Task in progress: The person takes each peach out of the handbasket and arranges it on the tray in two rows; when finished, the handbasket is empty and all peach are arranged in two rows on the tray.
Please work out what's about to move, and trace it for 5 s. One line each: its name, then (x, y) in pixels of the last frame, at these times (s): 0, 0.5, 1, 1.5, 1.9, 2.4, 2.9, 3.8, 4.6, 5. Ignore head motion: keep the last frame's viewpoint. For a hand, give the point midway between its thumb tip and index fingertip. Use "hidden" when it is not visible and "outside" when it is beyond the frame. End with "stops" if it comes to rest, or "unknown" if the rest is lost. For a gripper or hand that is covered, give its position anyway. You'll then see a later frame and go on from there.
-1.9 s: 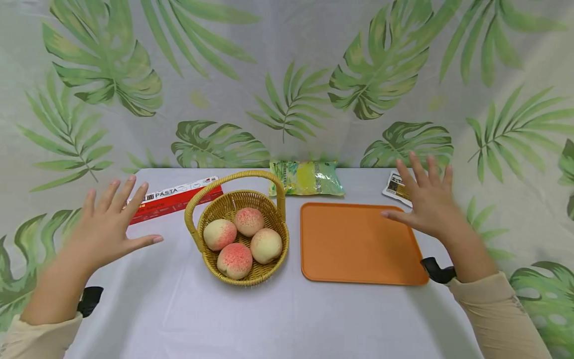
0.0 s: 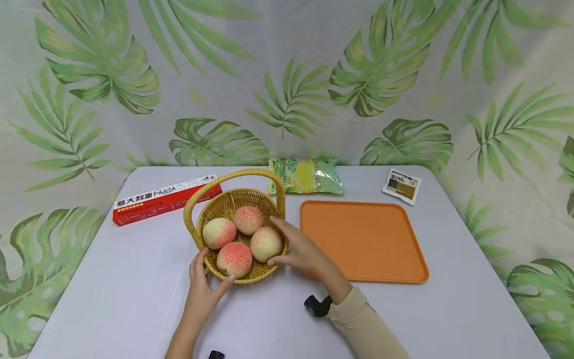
pale yellow peach: (265, 243) (265, 243) (265, 243) (264, 245) (264, 245) (265, 245) (269, 238) (328, 206) (328, 211) (328, 212)
right hand: (273, 238) (269, 240) (266, 243) (264, 244) (265, 245) (266, 243) (272, 237) (333, 203) (332, 208) (332, 209)

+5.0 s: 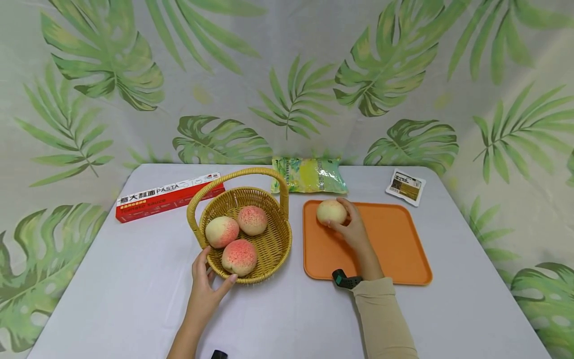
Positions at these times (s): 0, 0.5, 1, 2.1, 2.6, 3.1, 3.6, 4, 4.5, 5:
right hand: (335, 209) (338, 208) (339, 201) (261, 237) (256, 241) (251, 244) (247, 248) (245, 251) (242, 254) (241, 254)

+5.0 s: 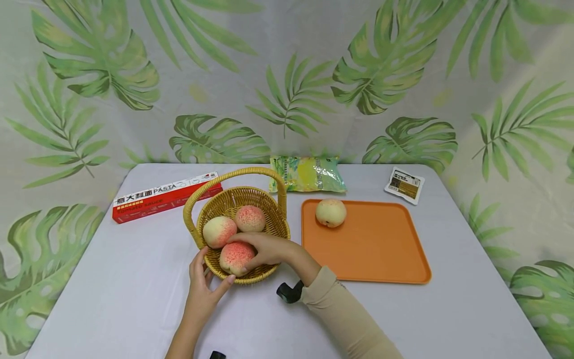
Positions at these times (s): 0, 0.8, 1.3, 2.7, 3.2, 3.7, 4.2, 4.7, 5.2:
red-blushed peach: (237, 257) (238, 256) (244, 246) (373, 215) stops
right hand: (238, 254) (240, 254) (246, 243) (377, 209) (378, 211) unknown

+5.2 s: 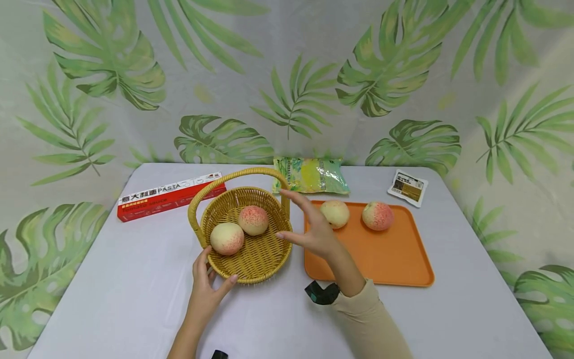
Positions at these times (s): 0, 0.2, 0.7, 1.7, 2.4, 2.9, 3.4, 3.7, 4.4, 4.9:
pink speckled peach: (253, 220) (253, 220) (253, 220) (253, 220) (252, 221) (252, 222) (252, 221) (253, 221) (312, 221) (340, 253)
right hand: (284, 213) (269, 218) (263, 220) (256, 218) (252, 218) (251, 218) (252, 218) (253, 219) (314, 223) (342, 249)

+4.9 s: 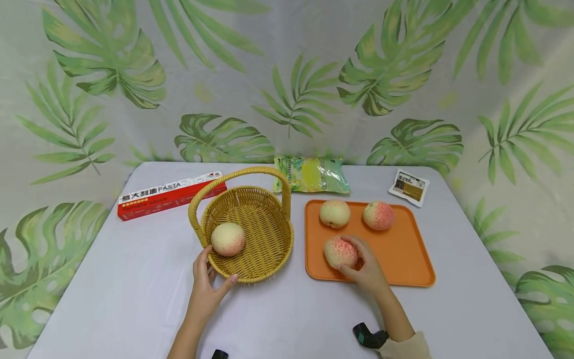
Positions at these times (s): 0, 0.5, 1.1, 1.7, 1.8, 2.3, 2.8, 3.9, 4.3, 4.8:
right hand: (343, 249) (339, 251) (344, 249) (325, 233) (312, 231) (259, 231) (250, 233) (239, 235) (235, 238) (231, 236)

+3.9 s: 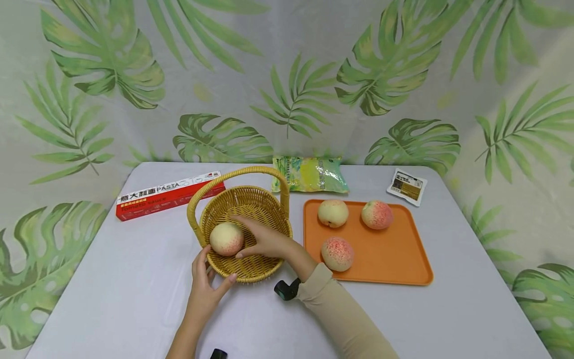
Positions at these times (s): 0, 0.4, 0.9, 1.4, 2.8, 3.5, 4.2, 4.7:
cream and pink peach: (226, 238) (226, 238) (226, 238) (226, 238) (327, 221) (385, 254) stops
right hand: (238, 235) (233, 238) (230, 236) (230, 236) (334, 221) (390, 251) stops

